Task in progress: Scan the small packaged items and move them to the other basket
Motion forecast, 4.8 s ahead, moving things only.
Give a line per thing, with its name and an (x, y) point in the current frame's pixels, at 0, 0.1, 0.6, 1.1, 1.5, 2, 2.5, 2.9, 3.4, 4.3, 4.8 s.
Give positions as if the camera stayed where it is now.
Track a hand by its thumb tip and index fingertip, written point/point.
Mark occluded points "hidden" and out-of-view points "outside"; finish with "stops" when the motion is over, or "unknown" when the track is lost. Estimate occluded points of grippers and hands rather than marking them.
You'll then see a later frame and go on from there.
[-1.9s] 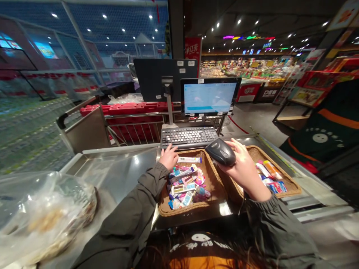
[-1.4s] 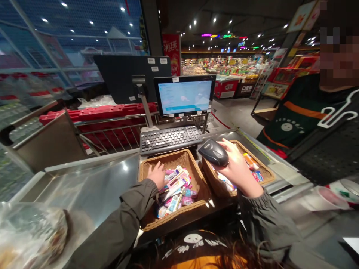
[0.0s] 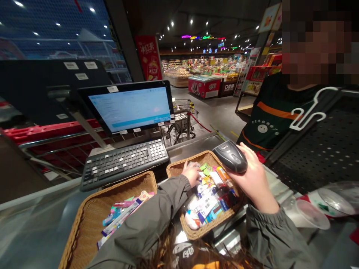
black handheld barcode scanner: (230, 156) (229, 156) (219, 159) (190, 165) (158, 173) (137, 191) (133, 195) (127, 204) (133, 203) (236, 174) (234, 164)
slim dark purple candy packet: hidden hidden (185, 174) (162, 150) (128, 147) (105, 160) (108, 180) (118, 200) (117, 206) hidden hidden
left hand: (199, 182)/(200, 181) (195, 174)/(195, 175) (179, 173)/(179, 176) (141, 148)/(145, 150) (99, 151)/(101, 157) (72, 165)/(70, 174) (86, 182)/(84, 190) (107, 200)/(104, 208) (102, 210)/(104, 206) (200, 206)/(198, 200) (202, 185)/(203, 186)
right hand: (226, 166)/(230, 151) (224, 166)/(229, 150) (216, 168)/(218, 154) (190, 177)/(189, 163) (159, 188)/(157, 171) (140, 207)/(136, 185) (135, 212)/(133, 193) (128, 220)/(125, 202) (134, 220)/(134, 201) (230, 186)/(235, 169) (231, 176)/(233, 162)

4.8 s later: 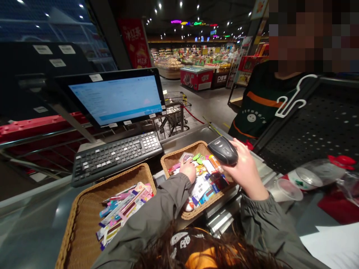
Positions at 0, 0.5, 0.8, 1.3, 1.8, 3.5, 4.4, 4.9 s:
black handheld barcode scanner: (223, 150) (211, 153) (187, 162) (132, 184) (107, 200) (193, 171) (221, 152) (219, 146)
long yellow and white lollipop: hidden (172, 152) (152, 151) (115, 154) (97, 158) hidden hidden hidden
left hand: (195, 172)/(196, 173) (145, 158)/(146, 164) (102, 169)/(108, 171) (27, 193)/(46, 192) outside/(7, 208) unknown
right hand: (221, 160)/(222, 148) (208, 163)/(211, 151) (186, 174)/(187, 161) (134, 199)/(131, 181) (109, 217)/(105, 197) (189, 188)/(192, 170) (217, 161)/(220, 147) (216, 154)/(218, 143)

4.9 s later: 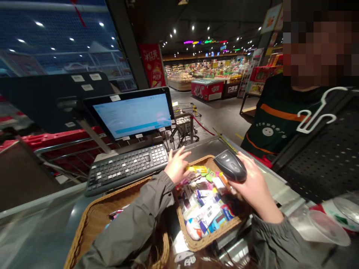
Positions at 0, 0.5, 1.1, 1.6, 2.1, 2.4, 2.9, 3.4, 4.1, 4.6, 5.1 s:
black handheld barcode scanner: (231, 166) (178, 179) (138, 193) (126, 207) (131, 213) (139, 213) (153, 211) (224, 190) (235, 175) (200, 164) (138, 189)
yellow bottle-shaped candy: (196, 171) (140, 145) (99, 158) (86, 168) (91, 187) (116, 214) (129, 248) hidden hidden hidden (124, 263)
white stick packet with blue end: hidden hidden hidden hidden hidden hidden hidden hidden (213, 205) (163, 156) (117, 154)
left hand: (190, 171)/(188, 172) (128, 153)/(128, 151) (88, 168)/(89, 166) (74, 178)/(77, 174) (76, 198)/(80, 195) (102, 223)/(102, 221) (118, 255)/(119, 248) (165, 233)/(164, 217) (202, 207)/(201, 208) (139, 159)/(144, 163) (80, 162)/(91, 166)
right hand: (227, 175)/(230, 162) (177, 193)/(174, 173) (140, 209)/(137, 190) (128, 225)/(124, 200) (130, 232)/(130, 209) (138, 231)/(139, 211) (152, 228)/(152, 208) (217, 205)/(224, 184) (230, 187)/(235, 170) (197, 178)/(199, 162) (142, 205)/(138, 186)

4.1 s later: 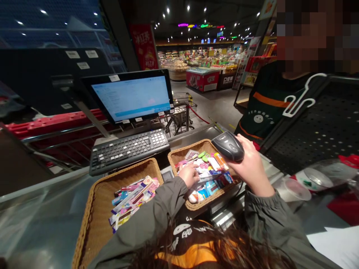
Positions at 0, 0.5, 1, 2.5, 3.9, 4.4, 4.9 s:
black handheld barcode scanner: (228, 146) (199, 135) (148, 152) (163, 184) (215, 145) (165, 146) (142, 160)
white stick packet with blue end: (208, 177) (165, 131) (124, 127) (132, 191) hidden hidden hidden
white stick packet with blue end: hidden hidden hidden hidden (177, 135) (134, 130) (111, 141)
left hand: (198, 180)/(198, 180) (144, 133)/(148, 137) (91, 132)/(100, 137) (126, 193)/(128, 192) (171, 143)/(172, 145) (126, 144)/(127, 149) (102, 154)/(107, 158)
right hand: (224, 156)/(228, 142) (197, 147)/(198, 134) (152, 165)/(147, 150) (163, 198)/(163, 180) (212, 156)/(215, 142) (168, 160)/(166, 147) (143, 175)/(141, 159)

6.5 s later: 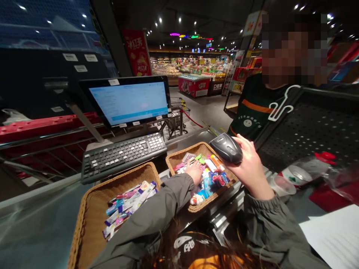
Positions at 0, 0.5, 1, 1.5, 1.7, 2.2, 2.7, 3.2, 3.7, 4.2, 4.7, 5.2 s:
black handheld barcode scanner: (226, 148) (221, 138) (207, 136) (178, 143) (171, 147) (163, 152) (157, 162) (148, 181) (163, 183) (222, 160) (216, 149) (212, 146)
white stick packet with blue end: hidden hidden (174, 137) (146, 136) (140, 137) (131, 139) (123, 156) (128, 216) hidden hidden hidden hidden
left hand: (203, 179)/(202, 176) (198, 169)/(199, 170) (160, 141)/(159, 146) (127, 144)/(128, 150) (120, 146)/(121, 151) (109, 148)/(111, 154) (100, 167)/(102, 172) (108, 224)/(108, 226) (120, 232)/(121, 229) (176, 183)/(176, 180) (193, 165)/(192, 165) (193, 163)/(194, 165)
right hand: (222, 158)/(224, 146) (219, 147)/(221, 135) (206, 145)/(207, 136) (179, 155)/(178, 142) (173, 158)/(171, 147) (165, 163)/(162, 150) (159, 176)/(157, 163) (152, 194)/(149, 183) (167, 195)/(163, 180) (218, 169)/(221, 158) (214, 156)/(216, 149) (209, 152)/(211, 145)

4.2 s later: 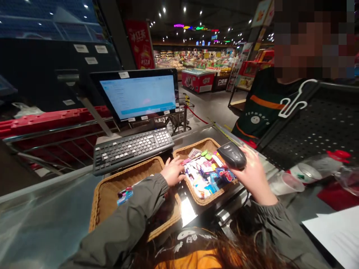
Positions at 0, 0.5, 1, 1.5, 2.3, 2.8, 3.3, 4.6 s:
black handheld barcode scanner: (232, 155) (225, 144) (220, 141) (222, 139) (165, 151) (155, 165) (153, 175) (229, 158)
round pink and white candy pack: hidden hidden hidden (186, 133) (136, 127) (123, 130) (122, 161) hidden
left hand: (184, 177)/(184, 174) (199, 161)/(198, 160) (199, 158)/(201, 160) (176, 133)/(177, 137) (113, 128)/(120, 134) (102, 134)/(107, 140) (104, 164)/(105, 171) (182, 179)/(183, 174)
right hand: (228, 164)/(231, 153) (223, 151)/(225, 144) (218, 147)/(220, 141) (219, 147)/(222, 138) (168, 164)/(165, 149) (158, 178)/(153, 161) (157, 189)/(154, 174) (223, 167)/(228, 154)

